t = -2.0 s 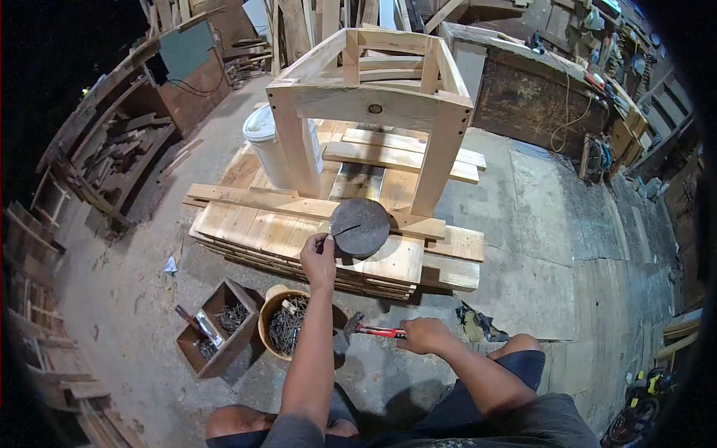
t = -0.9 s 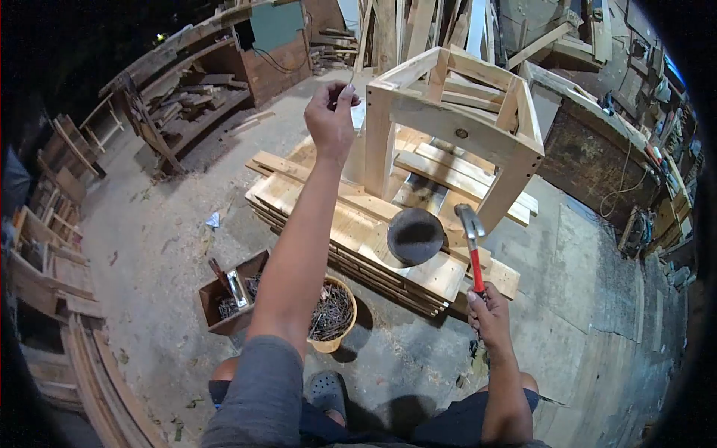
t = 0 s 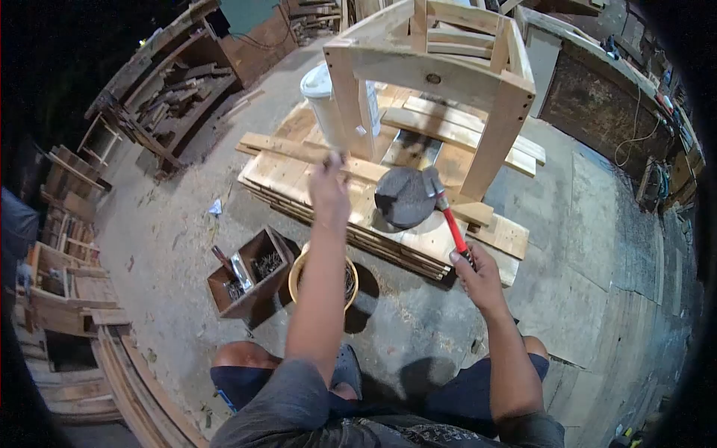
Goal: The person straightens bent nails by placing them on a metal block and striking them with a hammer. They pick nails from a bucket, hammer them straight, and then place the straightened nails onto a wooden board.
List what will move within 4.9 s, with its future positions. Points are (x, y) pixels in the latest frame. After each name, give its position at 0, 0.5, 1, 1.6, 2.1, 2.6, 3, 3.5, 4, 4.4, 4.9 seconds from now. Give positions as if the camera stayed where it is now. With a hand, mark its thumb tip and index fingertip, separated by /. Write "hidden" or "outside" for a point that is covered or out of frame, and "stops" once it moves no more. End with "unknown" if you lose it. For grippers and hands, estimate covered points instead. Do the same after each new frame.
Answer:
red-handled claw hammer: (450, 220) (437, 220) (404, 227) (399, 215) (402, 217) (415, 214) (405, 219) (412, 210) (418, 207) (423, 225) (425, 223)
long steel nail: (369, 130) (395, 207) (386, 206) (389, 203) (390, 203) (391, 203) (386, 206) (392, 201) (392, 202) (354, 200) hidden
left hand: (334, 151)/(338, 150) (375, 211)/(377, 215) (375, 208)/(373, 215) (374, 206)/(372, 213) (375, 208)/(373, 214) (378, 212)/(374, 215) (376, 212)/(375, 216) (376, 212)/(376, 216) (377, 214)/(377, 216) (341, 202)/(341, 203) (286, 197)/(282, 185)
right hand: (453, 256)/(456, 262) (436, 261)/(441, 249) (413, 257)/(418, 234) (406, 254)/(406, 226) (409, 255)/(408, 227) (425, 252)/(425, 226) (421, 253)/(416, 225) (423, 245)/(421, 218) (425, 248)/(423, 219) (430, 256)/(432, 226) (430, 254)/(435, 230)

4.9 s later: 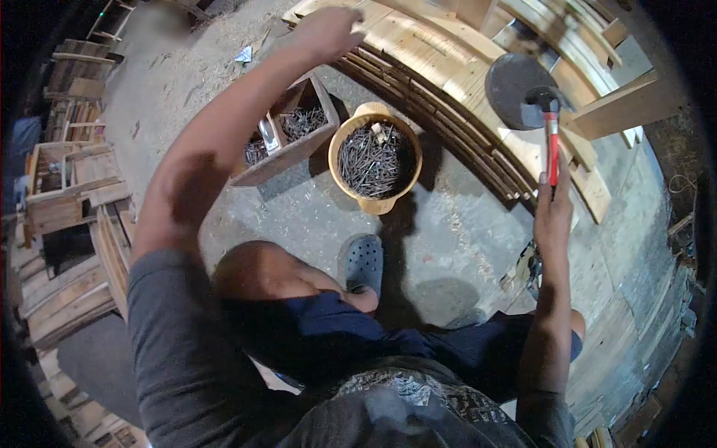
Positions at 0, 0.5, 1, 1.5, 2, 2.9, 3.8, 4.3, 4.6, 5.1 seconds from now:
steel nail: hidden hidden hidden hidden hidden hidden (371, 138) (369, 88) outside hidden
left hand: (363, 35)/(359, 21) (358, 177)/(353, 171) (352, 165)/(352, 161) (356, 145)/(355, 144) (341, 140)/(343, 134) (357, 150)/(353, 148) (370, 131)/(374, 134) (369, 77)/(372, 76) outside unknown
right hand: (546, 176)/(559, 152) (540, 167)/(545, 168) (539, 168)/(543, 167) (539, 168)/(543, 167) (539, 169)/(544, 168) (540, 168)/(546, 167) (539, 169)/(544, 168) (539, 174)/(544, 174) (541, 173)/(549, 176) (543, 174)/(552, 178)

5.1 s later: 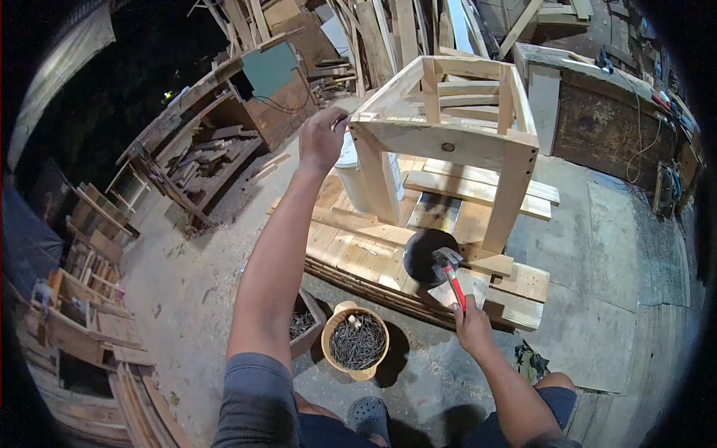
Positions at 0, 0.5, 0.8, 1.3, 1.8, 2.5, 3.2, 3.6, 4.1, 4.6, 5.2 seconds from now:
small wooden block: (354, 321) (354, 321) (354, 321) (354, 321) (354, 321) (354, 321) (354, 321) (352, 322) (349, 323) (349, 350) (356, 363)
left hand: (347, 119)/(347, 112) (352, 124)/(352, 117) (346, 123)/(351, 117) (315, 266)/(319, 259) (342, 344)/(340, 342) (355, 336)/(357, 334) (350, 337)/(354, 336) (346, 328)/(352, 320) (342, 334)/(343, 325) (345, 350)/(348, 343) (340, 329)/(344, 327)

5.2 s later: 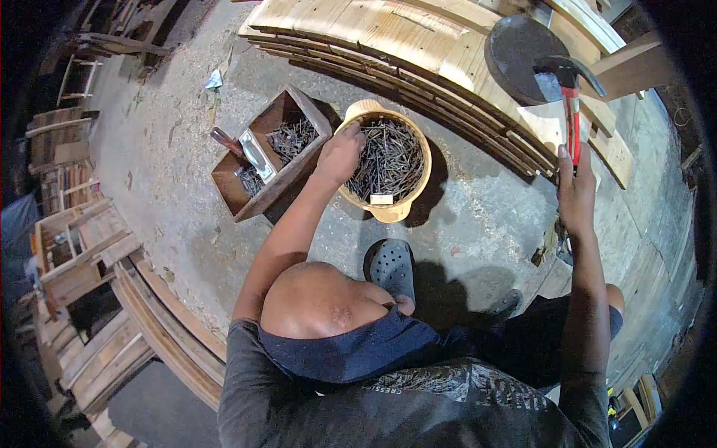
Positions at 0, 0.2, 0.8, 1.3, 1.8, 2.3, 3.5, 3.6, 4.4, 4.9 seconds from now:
left hand: (356, 145)/(361, 141) (351, 157)/(354, 153) (336, 143)/(334, 137) (350, 146)/(348, 141) (363, 142)/(359, 139) (358, 150)/(357, 151) (399, 162)/(396, 159) (398, 163)/(395, 161) (387, 154)/(384, 148) (374, 159)/(371, 158)

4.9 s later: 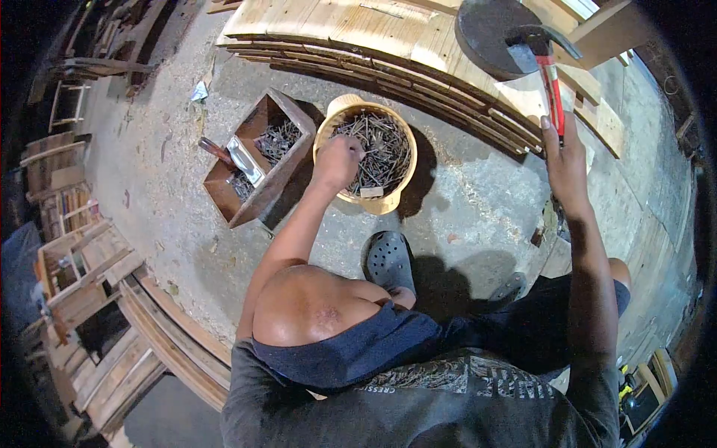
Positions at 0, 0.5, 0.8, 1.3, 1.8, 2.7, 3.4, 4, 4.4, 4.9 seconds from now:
red-handled claw hammer: (550, 78) (549, 81) (549, 82) (571, 80) (576, 71) (557, 68) (546, 63) stops
long steel nail: hidden (357, 89) (390, 1) (488, 40) (489, 39) (425, 34) (387, 12) (387, 12) (387, 12) hidden
long steel nail: hidden hidden hidden hidden hidden hidden hidden hidden (349, 122) (368, 74)
left hand: (359, 152)/(355, 151) (350, 116)/(352, 114) (392, 34)/(394, 36) (483, 52)/(474, 46) (486, 51)/(466, 43) (434, 27)/(426, 16) (370, 132)/(363, 126) (379, 155)/(376, 151) (357, 130)/(355, 123) (358, 78)/(354, 71)
right hand: (548, 120)/(553, 118) (549, 122)/(554, 119) (550, 124)/(557, 122) (574, 125)/(574, 123) (580, 117)/(588, 84) (569, 120)/(573, 94) (556, 105)/(559, 87) (552, 102)/(556, 85) stops

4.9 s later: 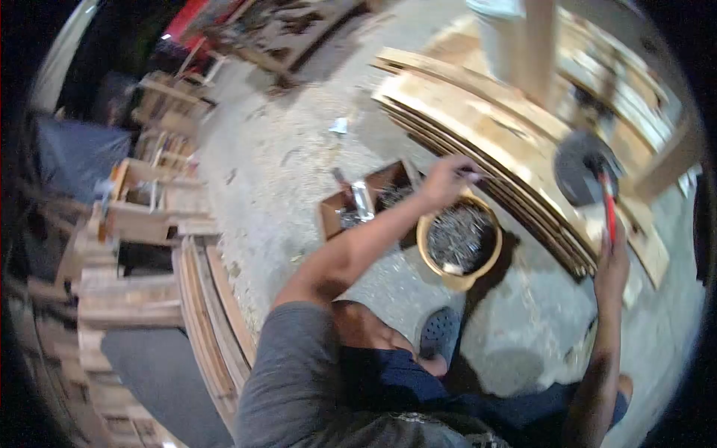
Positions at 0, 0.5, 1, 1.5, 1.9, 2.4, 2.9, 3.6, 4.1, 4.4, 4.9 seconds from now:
long steel nail: (484, 177) (511, 145) (508, 135) stops
left hand: (477, 178)/(476, 172) (491, 144)/(491, 144) (489, 147)/(481, 136) (365, 305)/(383, 317) (368, 318)/(388, 327) (363, 302)/(386, 312) (452, 238)/(457, 229) (461, 239)/(456, 233) (471, 241)/(469, 242) stops

